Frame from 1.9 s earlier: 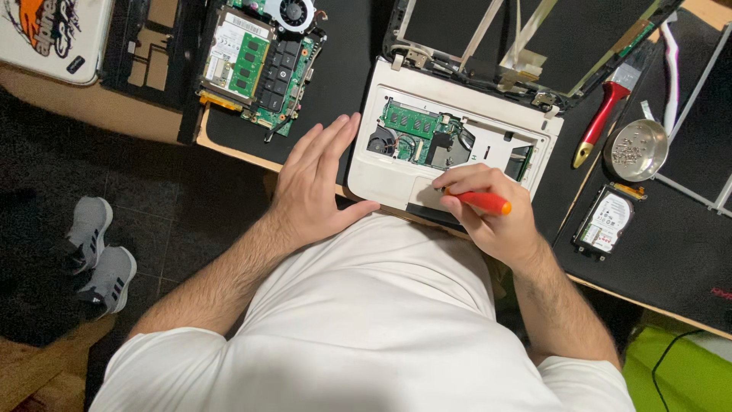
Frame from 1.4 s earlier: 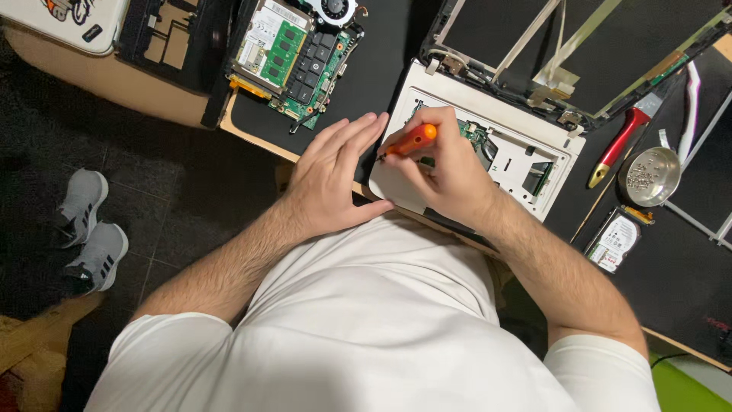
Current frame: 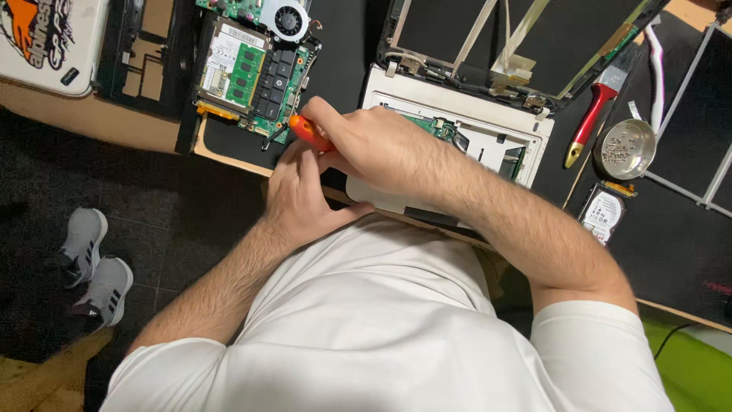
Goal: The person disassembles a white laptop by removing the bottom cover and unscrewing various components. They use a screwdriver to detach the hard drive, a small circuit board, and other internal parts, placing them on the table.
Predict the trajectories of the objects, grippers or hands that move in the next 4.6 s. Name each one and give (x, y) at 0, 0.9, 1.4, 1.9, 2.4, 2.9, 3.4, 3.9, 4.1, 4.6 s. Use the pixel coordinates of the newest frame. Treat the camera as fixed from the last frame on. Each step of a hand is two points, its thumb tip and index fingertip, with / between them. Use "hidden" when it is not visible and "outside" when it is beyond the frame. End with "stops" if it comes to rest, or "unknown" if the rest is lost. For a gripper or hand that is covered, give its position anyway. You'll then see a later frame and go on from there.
orange-handled screwdriver: (311, 134) (414, 124) (388, 73) (390, 67) (367, 77) (339, 41) (465, 87) (559, 150) (568, 160) (568, 160)
white laptop palm-rest cover: (457, 143) (457, 143) (457, 143) (457, 143) (457, 143) (457, 143) (457, 143) (457, 143) (457, 143) (458, 158)
left hand: (371, 207)/(325, 144) (374, 207)/(351, 127) (375, 202)/(352, 132) (374, 201)/(352, 133) (375, 202)/(351, 138) (376, 209)/(353, 138) (376, 212)/(356, 133) (375, 213)/(355, 135) (376, 214)/(354, 134) (379, 219)/(354, 141)
right hand: (325, 159)/(318, 129) (394, 145)/(404, 122) (380, 90)/(384, 65) (380, 85)/(387, 61) (363, 93)/(370, 74) (348, 73)/(350, 34) (451, 123)/(462, 71) (555, 168)/(575, 145) (464, 247)/(491, 174) (466, 230)/(468, 181)

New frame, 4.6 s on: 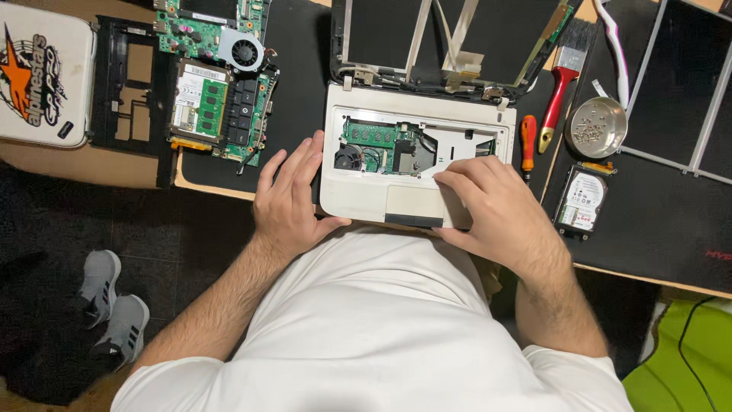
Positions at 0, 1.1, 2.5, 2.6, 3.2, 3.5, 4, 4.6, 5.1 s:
white laptop palm-rest cover: (416, 158) (423, 163) (435, 222) (436, 223) (463, 160) (481, 158) (492, 158) (421, 96) outside
left hand: (355, 226)/(322, 154) (346, 248)/(321, 163) (352, 162)/(356, 167) (351, 164)/(355, 168) (351, 179)/(353, 175) (365, 192)/(365, 189) (396, 212)/(398, 205) (316, 202)/(320, 189) (11, 136)/(27, 126)
right hand: (446, 227)/(440, 178) (454, 234)/(445, 186) (516, 204)/(523, 214) (515, 203)/(522, 213) (558, 201)/(552, 189) (568, 217)/(571, 176) (488, 224)/(496, 198) (452, 226)/(460, 195) (368, 223)/(365, 214)

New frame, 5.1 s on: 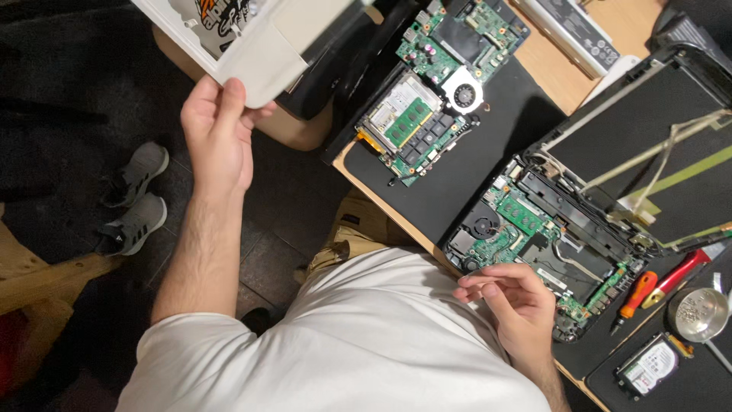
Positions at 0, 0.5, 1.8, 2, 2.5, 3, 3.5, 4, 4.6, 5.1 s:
orange-handled screwdriver: (636, 298) (636, 298) (636, 298) (636, 298) (662, 249) (656, 224) (604, 229) (602, 231) (598, 225) (617, 225)
white laptop palm-rest cover: (246, 29) (209, 37) (397, 100) stops
open laptop chassis with screen frame: (589, 212) (589, 212) (589, 212) (589, 212) (589, 212) (578, 188) (588, 216) stops
left hand: (236, 80)/(245, 74) (224, 80)/(232, 76) (328, 142)/(330, 168) (441, 225)/(419, 229) (484, 204)/(506, 203) (466, 211)/(503, 210) (479, 216)/(514, 226) (504, 224)/(521, 223) (559, 309)/(563, 250) (552, 311)/(564, 251)
right hand: (488, 286)/(484, 275) (460, 263)/(455, 260) (521, 294)/(531, 290) (575, 299)/(590, 293) (659, 273)/(700, 256) (659, 249)/(672, 237) (605, 240)/(632, 228) (597, 243)/(619, 230) (592, 233)/(607, 226) (610, 234)/(610, 235)

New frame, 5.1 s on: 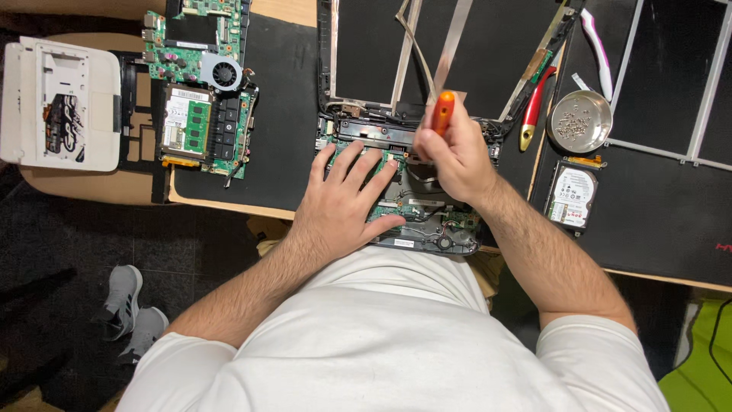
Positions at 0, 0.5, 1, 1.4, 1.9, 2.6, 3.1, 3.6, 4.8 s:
orange-handled screwdriver: (440, 117) (408, 153) (435, 128) (424, 134) (422, 149) (426, 144) (418, 144) (413, 146) (431, 135)
right hand: (421, 129)/(425, 129) (405, 162)/(412, 150) (417, 129)/(414, 141) (399, 143)/(420, 124) (398, 155)/(411, 145) (401, 154)/(413, 144) (399, 153)/(407, 140) (399, 153)/(395, 142) (414, 140)/(423, 137)

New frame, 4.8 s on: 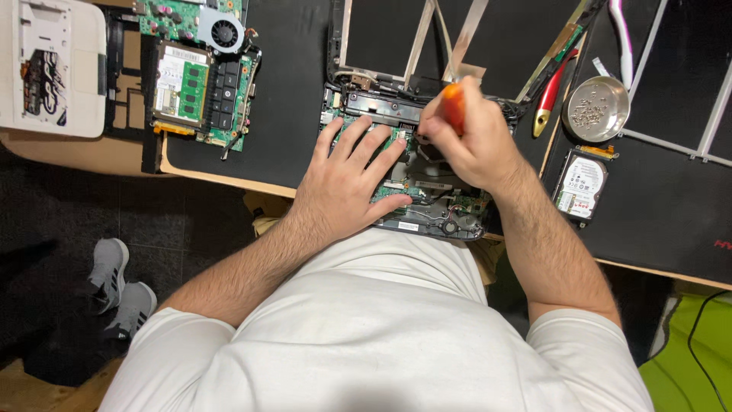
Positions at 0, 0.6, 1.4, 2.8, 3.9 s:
orange-handled screwdriver: (452, 109) (428, 120) (450, 113) (419, 136) (413, 148)
left hand: (412, 199)/(400, 142) (415, 202)/(407, 142) (346, 154)/(337, 148) (336, 136)/(331, 99) (343, 145)/(336, 141)
right hand: (428, 116)/(437, 114) (425, 130)/(435, 121) (436, 117)/(440, 123) (394, 138)/(412, 131) (392, 150)/(409, 149)

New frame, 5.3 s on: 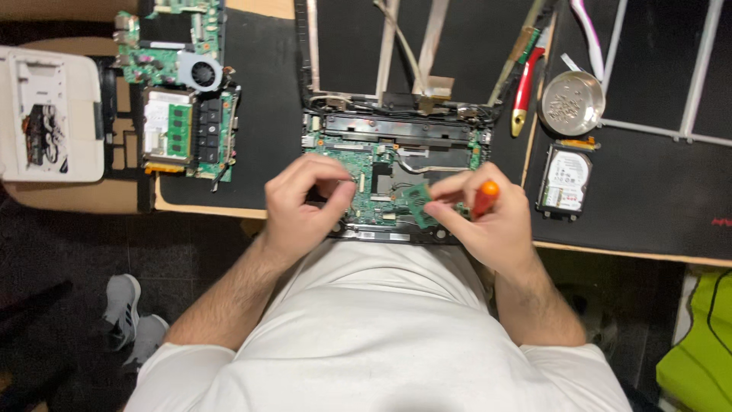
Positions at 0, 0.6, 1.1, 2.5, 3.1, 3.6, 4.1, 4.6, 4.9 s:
orange-handled screwdriver: (484, 199) (653, 210) (644, 195) (537, 196) (366, 116) (326, 98) (329, 108) (322, 136) (317, 134)
green RAM module: (421, 205) (588, 190) (578, 185) (571, 185) stops
left hand: (354, 179)/(351, 178) (323, 173)/(314, 187) (322, 173)/(313, 188) (327, 174)/(320, 189) (306, 157)/(295, 138) (310, 144)/(287, 90) (313, 144)/(292, 91) (316, 139)/(296, 88) (314, 136)/(296, 89)
right hand: (428, 204)/(466, 211) (591, 188)/(637, 209) (581, 183)/(628, 203) (512, 185)/(515, 198) (342, 131)/(354, 109) (313, 121)/(312, 92) (318, 122)/(322, 101) (313, 138)/(311, 124) (314, 134)/(312, 125)

